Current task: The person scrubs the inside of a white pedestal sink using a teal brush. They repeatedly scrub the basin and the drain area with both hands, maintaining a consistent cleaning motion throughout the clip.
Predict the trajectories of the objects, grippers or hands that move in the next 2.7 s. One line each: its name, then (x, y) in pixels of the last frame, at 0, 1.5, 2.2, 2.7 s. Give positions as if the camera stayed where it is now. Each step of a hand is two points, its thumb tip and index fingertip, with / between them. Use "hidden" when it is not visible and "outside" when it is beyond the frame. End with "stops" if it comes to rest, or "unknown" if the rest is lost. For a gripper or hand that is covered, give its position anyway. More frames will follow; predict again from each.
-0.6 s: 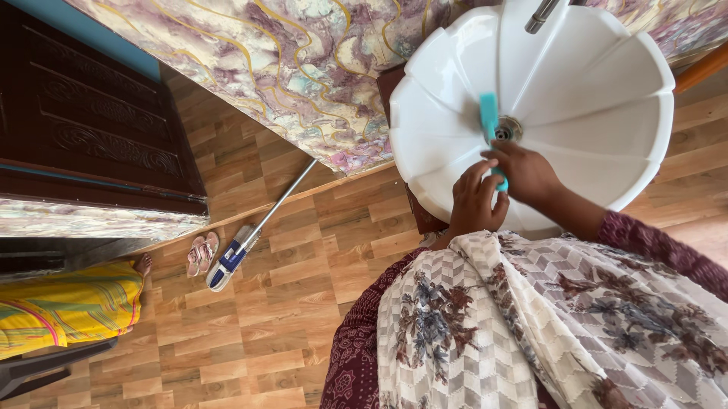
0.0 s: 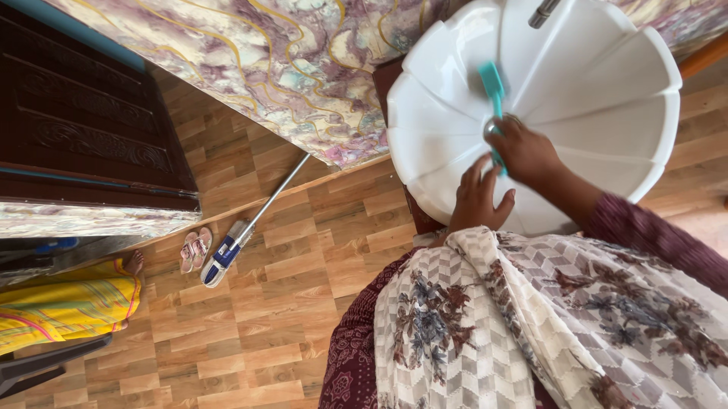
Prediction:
teal scrub brush: (497, 111) (516, 147) (528, 93) (521, 87)
left hand: (512, 194)/(499, 171) (520, 213)/(517, 193) (518, 190)/(512, 155) (506, 199)/(509, 155)
right hand: (497, 160)/(490, 138) (519, 187)/(509, 167) (518, 141)/(513, 124) (512, 139)/(507, 123)

